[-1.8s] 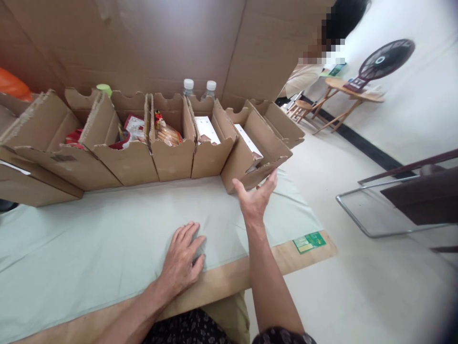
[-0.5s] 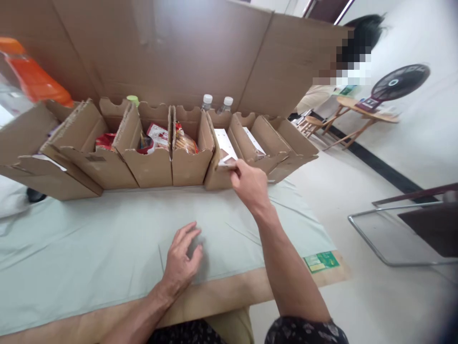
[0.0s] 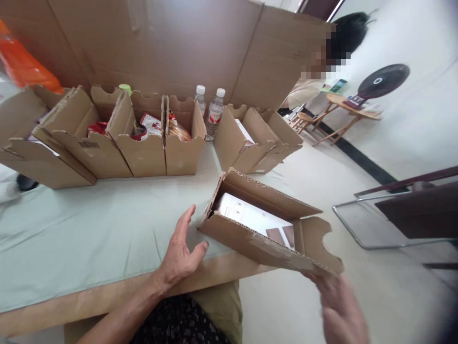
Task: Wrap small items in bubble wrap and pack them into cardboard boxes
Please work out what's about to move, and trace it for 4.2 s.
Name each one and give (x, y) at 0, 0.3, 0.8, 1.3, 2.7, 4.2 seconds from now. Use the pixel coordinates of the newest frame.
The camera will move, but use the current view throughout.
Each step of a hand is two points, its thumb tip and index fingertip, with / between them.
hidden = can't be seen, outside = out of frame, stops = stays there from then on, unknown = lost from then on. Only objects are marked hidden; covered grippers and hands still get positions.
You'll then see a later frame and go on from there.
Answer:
cardboard box with white and brown carton: (261, 225) (217, 196) (192, 174) (192, 171) (200, 174) (200, 174)
bubble wrap sheet: hidden hidden hidden hidden outside (164, 257)
left hand: (203, 241)/(195, 208) (179, 229)/(161, 202) (157, 218)/(142, 196) (158, 216)/(146, 195) outside (153, 264)/(160, 253)
right hand: (316, 292)/(322, 257) (234, 240)/(243, 213) (215, 213)/(218, 200) (139, 202)/(136, 177) (160, 232)/(157, 225) (162, 265)/(167, 280)

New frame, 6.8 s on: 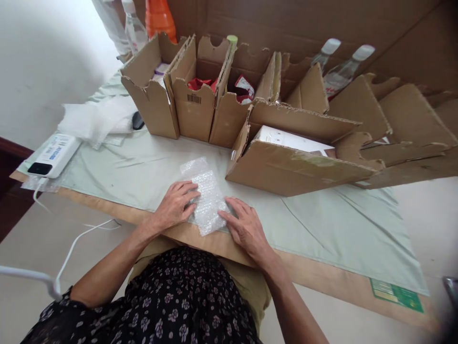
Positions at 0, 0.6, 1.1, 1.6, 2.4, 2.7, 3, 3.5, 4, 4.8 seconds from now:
bubble wrap sheet: (205, 196) (200, 192) (199, 191) (200, 199) (194, 200) (203, 210) (213, 220) (220, 208) (235, 177) (257, 132)
left hand: (194, 201)/(201, 196) (189, 208)/(193, 192) (188, 209)/(192, 186) (187, 218)/(194, 213) (192, 213)/(194, 204) (205, 215)/(205, 210) (219, 224)/(221, 222) (218, 205)/(224, 197) (202, 191)/(206, 189) (205, 194)/(210, 193)
right hand: (231, 217)/(219, 213) (211, 215)/(217, 194) (216, 215)/(210, 206) (204, 214)/(198, 210) (205, 212)/(200, 206) (214, 214)/(217, 198) (217, 216)/(216, 211) (231, 215)/(231, 210) unknown

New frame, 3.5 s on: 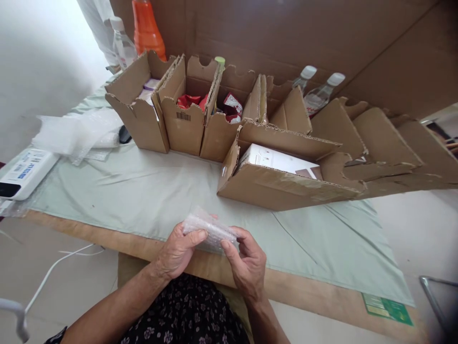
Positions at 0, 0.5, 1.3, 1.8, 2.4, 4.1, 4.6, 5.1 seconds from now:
cardboard box with white and brown carton: (283, 170) (283, 170) (283, 170) (283, 170) (315, 223) (324, 189) (312, 152) (310, 131)
bubble wrap sheet: (210, 232) (224, 198) (244, 150) (243, 157) (243, 157) (243, 157) hidden hidden
left hand: (208, 231)/(214, 218) (191, 210)/(196, 208) (194, 213)/(200, 212) (200, 209)/(204, 192) (238, 243)/(235, 202) (287, 290)/(314, 250) (305, 229)/(314, 195) (267, 225)/(279, 201)

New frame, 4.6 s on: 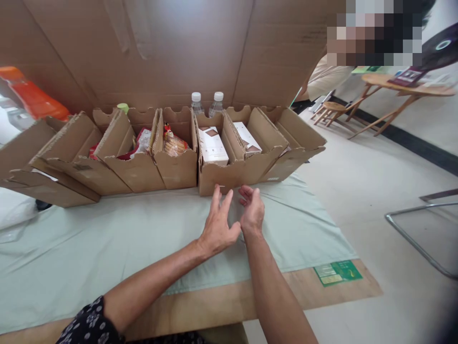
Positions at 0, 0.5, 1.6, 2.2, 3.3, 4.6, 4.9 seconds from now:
cardboard box with white and brown carton: (220, 155) (213, 129) stops
cardboard box with red-orange snack bag: (177, 148) (177, 148) (194, 220) (193, 208) (169, 184) stops
bubble wrap sheet: hidden hidden hidden hidden outside (157, 248) (167, 246)
left hand: (235, 224)/(232, 191) (204, 235)/(205, 208) (120, 268)/(114, 242) (152, 247)/(139, 216) (57, 246)/(63, 233) (59, 270)/(83, 250) (110, 271)/(103, 240)
right hand: (258, 187)/(242, 187) (247, 188)/(238, 188) (226, 271)/(227, 249) (214, 244)/(227, 221) (176, 265)/(177, 250) (155, 269)/(159, 263) (169, 271)/(169, 265)

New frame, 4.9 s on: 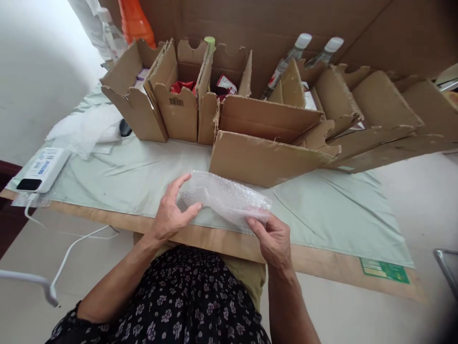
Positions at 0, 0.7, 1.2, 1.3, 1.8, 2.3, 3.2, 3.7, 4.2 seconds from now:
bubble wrap sheet: (225, 199) (225, 208) (225, 206) (225, 205) (223, 210) (179, 207) (193, 201) (193, 199) (192, 205)
left hand: (196, 200)/(189, 175) (193, 224)/(204, 221) (195, 204)/(193, 210) (195, 202)/(194, 204) (193, 201)/(189, 201) (171, 225)/(167, 224) (171, 238)/(162, 209) (180, 213)/(181, 197) (179, 222)/(185, 206)
right hand: (247, 216)/(244, 212) (256, 234)/(247, 229) (255, 212)/(257, 206) (254, 208)/(259, 201) (251, 212)/(255, 209) (194, 183)/(188, 170) (201, 230)/(194, 222) (200, 228)/(195, 217) (201, 217)/(196, 212)

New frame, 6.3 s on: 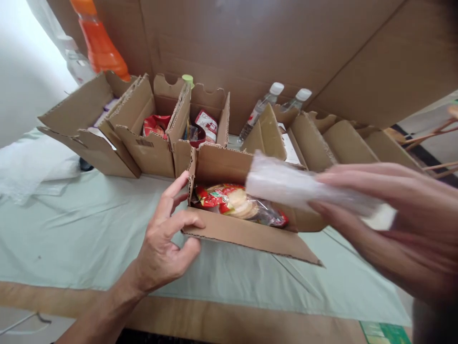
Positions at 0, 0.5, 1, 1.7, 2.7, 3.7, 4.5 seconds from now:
cardboard box with red-orange snack bag: (247, 205) (250, 203) (252, 195) (219, 213) (221, 208) (266, 193) (251, 149)
bubble wrap sheet: (308, 188) (245, 184) (212, 182) (212, 182) (212, 182) (212, 182) hidden
left hand: (191, 232)/(203, 231) (194, 228)/(208, 225) (199, 219)/(171, 170) (178, 267)/(118, 194) (216, 298)/(187, 255) (256, 281)/(248, 240) (192, 249)/(197, 223)
right hand: (316, 195)/(320, 179) (201, 182)/(202, 188) (357, 250)/(372, 219) (269, 293)/(299, 225) (262, 201)/(273, 171) unknown

